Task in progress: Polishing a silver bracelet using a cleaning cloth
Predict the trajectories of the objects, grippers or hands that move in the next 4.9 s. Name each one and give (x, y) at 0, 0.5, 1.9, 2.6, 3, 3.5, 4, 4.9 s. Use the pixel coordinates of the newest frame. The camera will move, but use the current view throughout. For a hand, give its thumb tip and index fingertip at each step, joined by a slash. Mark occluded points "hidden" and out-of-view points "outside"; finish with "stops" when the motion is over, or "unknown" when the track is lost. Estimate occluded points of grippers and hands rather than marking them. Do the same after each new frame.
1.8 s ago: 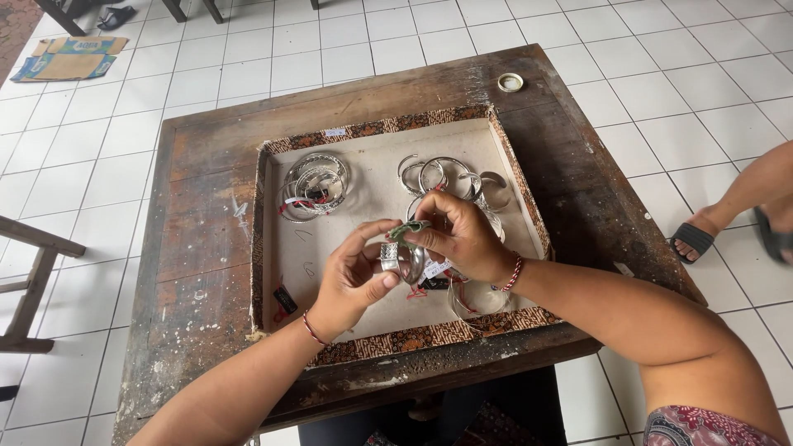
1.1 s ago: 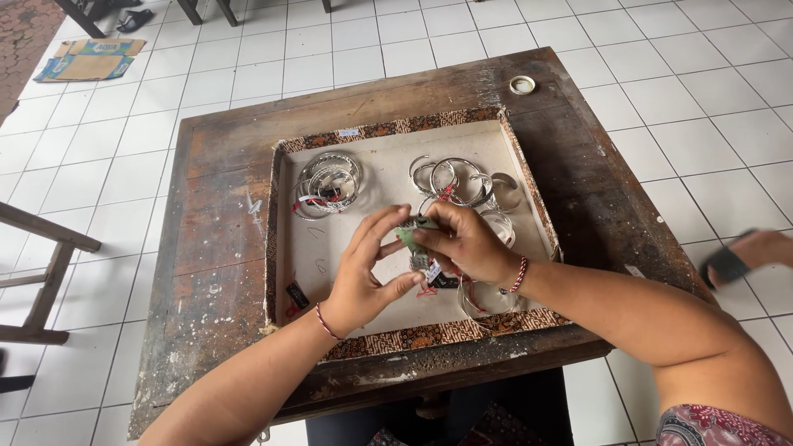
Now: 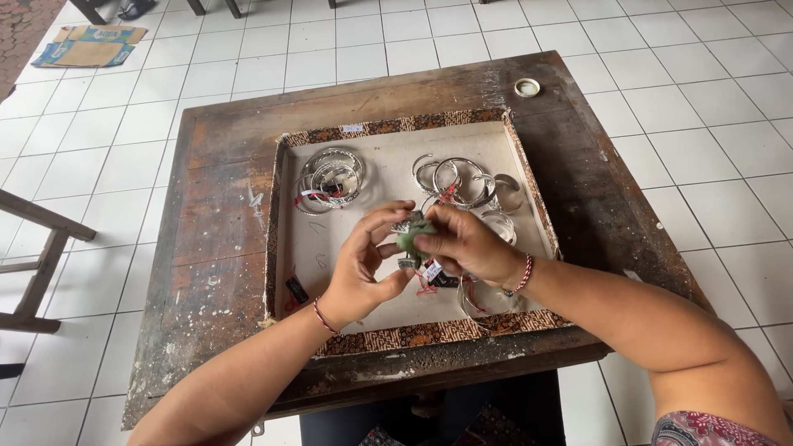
wide silver cuff bracelet with tags: (410, 248) (418, 260) (414, 260) (415, 245) (407, 227) (411, 225) (415, 256) (419, 256)
left hand: (416, 272)/(403, 215) (409, 269)/(425, 219) (392, 254)/(419, 218) (422, 266)/(407, 220) (415, 260)/(395, 203) (405, 255)/(395, 204) (400, 263)/(413, 221) (396, 249)/(414, 220)
right hand: (416, 240)/(418, 240) (425, 235)/(438, 228) (424, 233)/(433, 220) (415, 238)/(420, 244) (416, 234)/(421, 239) (420, 224)/(420, 235) (418, 231)/(429, 230) (419, 232)/(423, 223)

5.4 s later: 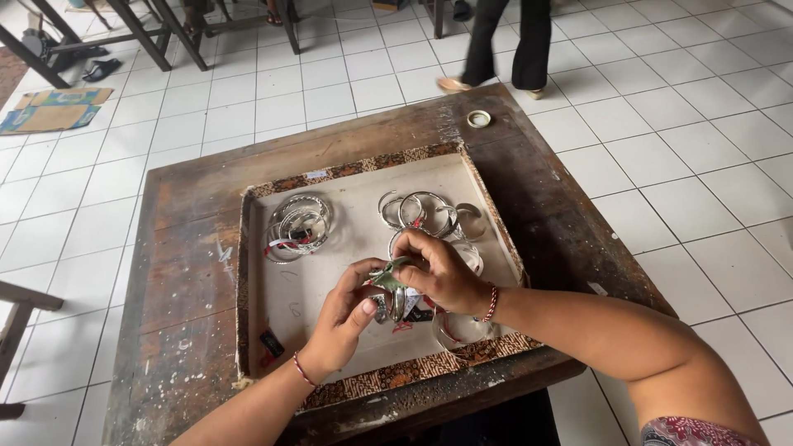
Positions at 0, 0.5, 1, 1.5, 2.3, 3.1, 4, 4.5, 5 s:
wide silver cuff bracelet with tags: (388, 299) (386, 295) (383, 298) (390, 288) (385, 287) (387, 301) (393, 293) (387, 288) (369, 281)
left hand: (373, 302)/(384, 267) (377, 303)/(378, 259) (363, 294)/(383, 263) (397, 317)/(381, 272) (389, 318)/(375, 266) (359, 297)/(378, 266) (375, 301)/(379, 256) (378, 299)/(377, 248) (388, 307)/(363, 261)

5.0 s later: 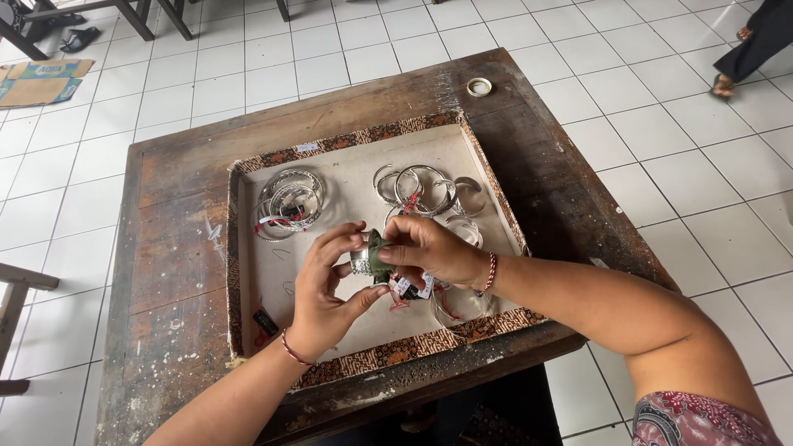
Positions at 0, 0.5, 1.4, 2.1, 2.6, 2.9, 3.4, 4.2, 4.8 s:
wide silver cuff bracelet with tags: (364, 260) (384, 275) (373, 263) (381, 284) (377, 264) (378, 268) (384, 275) stops
green polishing cloth: (379, 255) (380, 258) (385, 264) (377, 262) (364, 260) (364, 268) (379, 259) stops
left hand: (385, 286)/(358, 239) (375, 294)/(371, 241) (392, 288)/(369, 239) (357, 275)/(382, 241) (390, 301)/(369, 240) (389, 286)/(370, 246) (372, 287)/(373, 239) (359, 268)/(379, 238) (363, 271)/(378, 238)
right hand: (380, 255)/(387, 255) (382, 247)/(393, 242) (380, 248)/(394, 249) (380, 251)/(390, 246) (378, 248)/(385, 246) (377, 257)/(385, 258) (381, 249)/(392, 245) stops

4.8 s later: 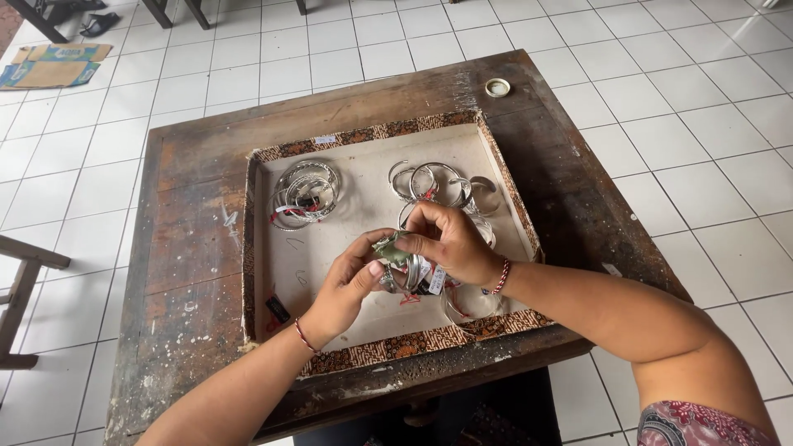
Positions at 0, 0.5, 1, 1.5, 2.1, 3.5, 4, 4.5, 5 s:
wide silver cuff bracelet with tags: (403, 271) (407, 269) (378, 242) (399, 275) (384, 262) (397, 268) (393, 262) stops
left hand: (377, 264)/(393, 233) (387, 269)/(396, 231) (398, 271)/(372, 217) (385, 268)/(393, 227) (394, 295)/(379, 233) (414, 287)/(399, 233) (405, 295)/(390, 235) (401, 292)/(390, 234) (397, 286)/(391, 230)
right hand: (396, 236)/(406, 236) (397, 229)/(406, 230) (399, 239)/(401, 236) (402, 238)/(410, 235) (394, 247)/(399, 248) (399, 257)/(408, 256) (400, 249)/(406, 242) (397, 248)/(407, 237) (400, 240)/(408, 232)

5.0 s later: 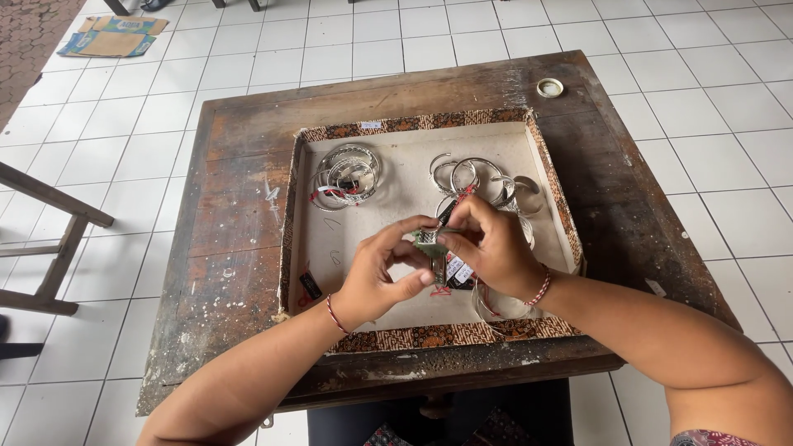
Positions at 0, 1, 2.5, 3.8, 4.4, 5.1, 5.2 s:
wide silver cuff bracelet with tags: (431, 250) (437, 262) (434, 248) (421, 235) (428, 248) (419, 243) (418, 237)
green polishing cloth: (431, 250) (429, 249) (440, 236) (426, 265) (432, 256) (431, 265) (431, 265)
left hand: (434, 278)/(432, 222) (434, 272)/(438, 230) (418, 258)/(428, 212) (404, 228)/(425, 224) (411, 258)/(427, 232) (419, 253)/(432, 213) (421, 253)/(429, 212)
right hand: (439, 233)/(448, 226) (441, 240)/(445, 235) (446, 220)/(458, 237) (431, 251)/(432, 246) (437, 239)/(445, 251) (433, 254)/(431, 254) (434, 257)/(426, 254)

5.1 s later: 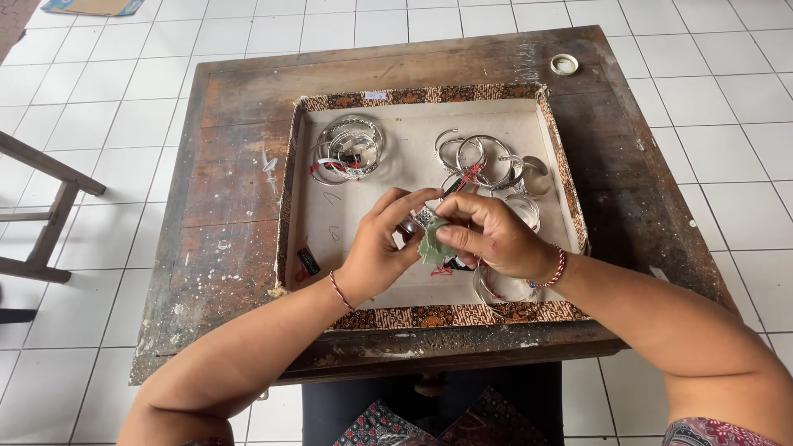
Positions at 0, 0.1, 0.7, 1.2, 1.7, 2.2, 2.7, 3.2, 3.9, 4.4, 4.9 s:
wide silver cuff bracelet with tags: (423, 221) (422, 214) (425, 211) (425, 215) (426, 210) (428, 205) (432, 203) (432, 205) (441, 231) (440, 228) (448, 227)
green polishing cloth: (434, 243) (434, 243) (433, 239) (430, 243) (429, 240) (428, 239) (433, 236) (433, 236) (443, 198) (436, 206) (447, 192)
left hand: (421, 231)/(437, 189) (424, 230)/(434, 188) (411, 204)/(431, 184) (418, 210)/(429, 191) (420, 208)/(432, 188) (423, 207)/(431, 183) (426, 215)/(426, 186) (425, 214)/(424, 185) (436, 226)/(439, 190) (434, 224)/(440, 190) (449, 246)/(439, 190)
right hand: (437, 232)/(434, 232) (438, 235)/(429, 232) (434, 230)/(445, 235) (433, 239)/(445, 238) (434, 232)/(446, 235) (434, 234)/(448, 236) (436, 226)/(442, 228) (435, 229)/(444, 229) (456, 189)/(457, 209) (451, 197)/(455, 216) (461, 184)/(460, 206)

